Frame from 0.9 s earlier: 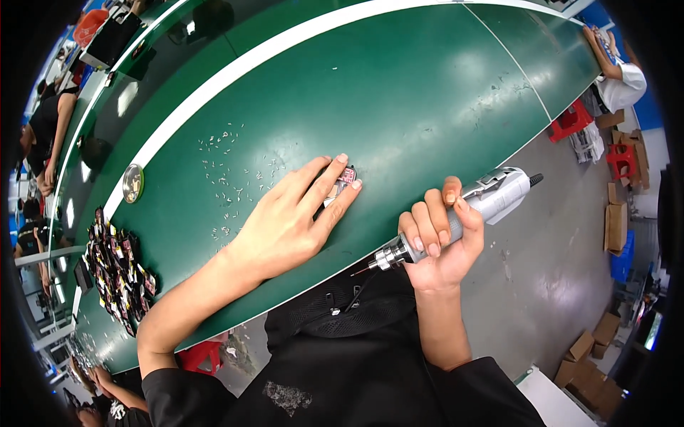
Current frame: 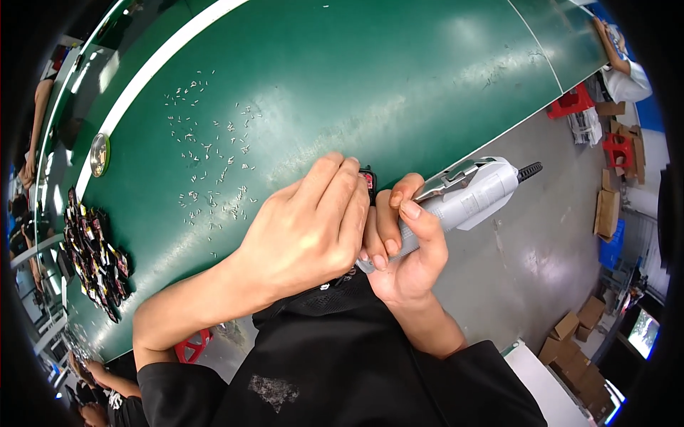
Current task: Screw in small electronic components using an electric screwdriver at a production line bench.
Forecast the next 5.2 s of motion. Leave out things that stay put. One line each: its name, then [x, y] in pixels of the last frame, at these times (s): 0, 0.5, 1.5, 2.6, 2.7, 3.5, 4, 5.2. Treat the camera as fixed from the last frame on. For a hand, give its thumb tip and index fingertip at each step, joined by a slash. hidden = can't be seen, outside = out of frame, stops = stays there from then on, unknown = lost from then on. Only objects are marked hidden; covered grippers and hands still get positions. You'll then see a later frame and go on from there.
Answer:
silver electric screwdriver: [440, 211] [511, 186] [489, 146] [424, 159] [422, 159] [428, 160] [429, 162] [426, 221]
left hand: [338, 209]/[361, 174] [333, 216]/[353, 181] [338, 220]/[355, 183] [166, 185]/[159, 166] [172, 174]/[165, 156] [177, 133]/[174, 125] [174, 130]/[170, 123] [269, 251]/[281, 253]
right hand: [410, 202]/[400, 200] [553, 159]/[530, 146] [485, 124]/[465, 138] [440, 132]/[428, 136] [438, 132]/[426, 136] [432, 138]/[422, 144] [435, 139]/[424, 143] [509, 171]/[482, 170]

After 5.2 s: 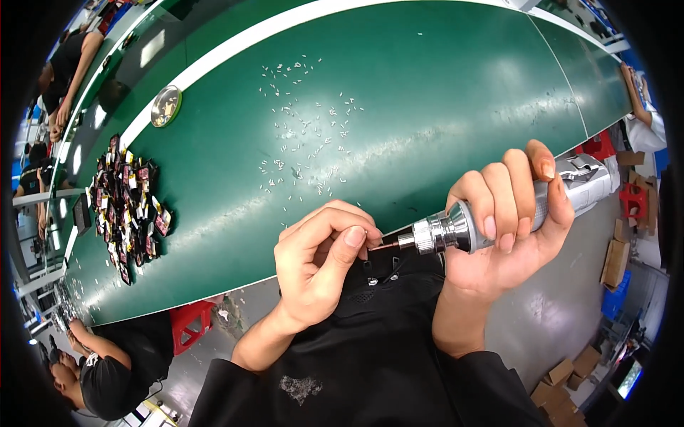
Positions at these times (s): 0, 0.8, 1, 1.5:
silver electric screwdriver: [513, 208] [511, 210] [512, 200] [517, 193]
tiny silver screw: [373, 249] [397, 232] [395, 220] [414, 209]
left hand: [363, 229]/[371, 233] [381, 227]/[383, 226] [325, 206]/[329, 199] [395, 222]/[393, 202]
right hand: [562, 180]/[550, 177] [556, 183]/[545, 175] [543, 170]/[537, 165] [550, 167]/[545, 163]

